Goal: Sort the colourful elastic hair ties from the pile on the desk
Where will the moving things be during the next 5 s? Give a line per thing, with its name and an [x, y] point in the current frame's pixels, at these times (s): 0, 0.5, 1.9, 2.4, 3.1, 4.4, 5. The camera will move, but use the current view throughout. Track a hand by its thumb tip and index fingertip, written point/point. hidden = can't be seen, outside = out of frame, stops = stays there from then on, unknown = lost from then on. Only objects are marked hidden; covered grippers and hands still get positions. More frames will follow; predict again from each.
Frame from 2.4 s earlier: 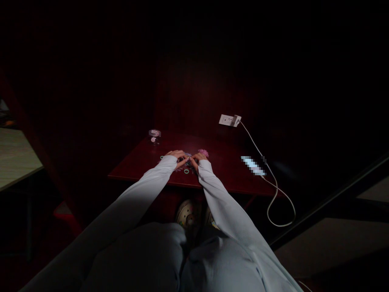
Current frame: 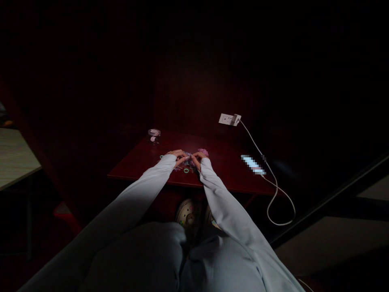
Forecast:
small pink hair tie: hidden hidden [190, 155] [190, 155] [190, 155] [204, 150] hidden
right hand: [191, 155]/[190, 159] [189, 155]/[189, 159] [189, 154]/[190, 158] [188, 152]/[190, 158] [187, 153]/[190, 158] [205, 147]/[204, 152] [209, 151]/[209, 154]

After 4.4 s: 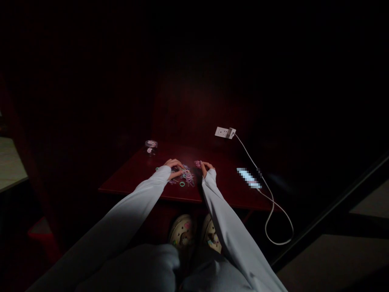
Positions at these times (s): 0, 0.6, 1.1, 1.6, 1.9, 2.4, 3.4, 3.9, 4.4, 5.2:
left hand: [183, 171]/[182, 169] [181, 167]/[180, 169] [178, 166]/[177, 168] [176, 165]/[175, 168] [169, 161]/[170, 163] [173, 157]/[176, 160] [165, 163]/[167, 166] [178, 174]/[176, 158] [176, 180]/[178, 160] [176, 176]/[177, 166]
right hand: [202, 160]/[200, 164] [205, 163]/[205, 166] [209, 164]/[206, 170] [205, 165]/[202, 171] [201, 167]/[199, 171] [186, 170]/[185, 169] [187, 168]/[185, 171] [187, 168]/[188, 164] [177, 179]/[182, 163] [176, 177]/[180, 168]

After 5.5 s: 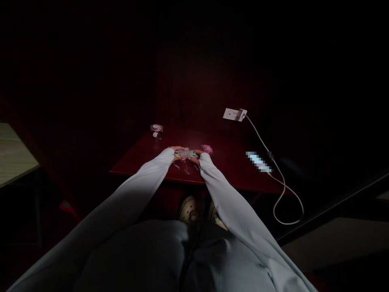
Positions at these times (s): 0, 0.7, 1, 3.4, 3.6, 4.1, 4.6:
small pink hair tie: hidden hidden hidden [193, 150] [195, 148] [210, 145] hidden
right hand: [184, 157]/[187, 154] [185, 153]/[188, 152] [186, 153]/[188, 152] [191, 149]/[192, 152] [194, 147]/[195, 151] [209, 143]/[208, 146] [213, 145]/[214, 148]

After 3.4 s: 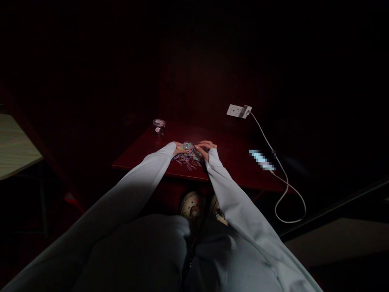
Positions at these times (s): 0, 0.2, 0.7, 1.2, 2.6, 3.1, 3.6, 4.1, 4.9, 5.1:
small pink hair tie: [196, 146] [198, 144] [213, 142] hidden hidden hidden hidden hidden hidden hidden
left hand: [193, 153]/[187, 150] [193, 153]/[188, 150] [192, 152]/[187, 149] [188, 156]/[191, 143] [176, 144]/[183, 143] [172, 141]/[176, 140] [190, 157]/[188, 146] [187, 156]/[188, 149] [188, 145]/[185, 147] [187, 146]/[185, 148]
right hand: [194, 145]/[195, 148] [197, 143]/[198, 147] [213, 139]/[211, 142] [216, 141]/[217, 145] [221, 147]/[217, 150] [219, 145]/[216, 149] [204, 145]/[203, 154] [197, 156]/[197, 149] [197, 156]/[198, 154] [196, 152]/[198, 153]

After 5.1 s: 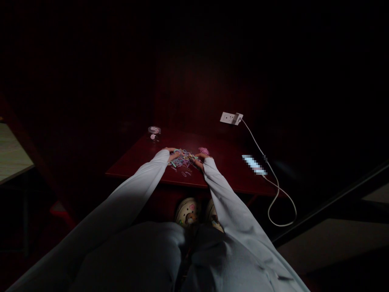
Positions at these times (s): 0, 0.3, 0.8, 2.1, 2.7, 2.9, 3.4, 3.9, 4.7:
left hand: [182, 153]/[180, 154] [181, 154]/[181, 150] [180, 157]/[183, 150] [181, 156]/[184, 154] [182, 156]/[184, 155] [182, 157]/[184, 155] [187, 162]/[186, 162] [184, 156]/[184, 160] [183, 158]/[183, 160]
right hand: [191, 158]/[193, 159] [190, 152]/[192, 154] [187, 162]/[188, 156] [187, 162]/[189, 164] [185, 164]/[188, 165] [185, 164]/[188, 165] [187, 161]/[190, 164] [187, 161]/[188, 160] [185, 163]/[181, 160]

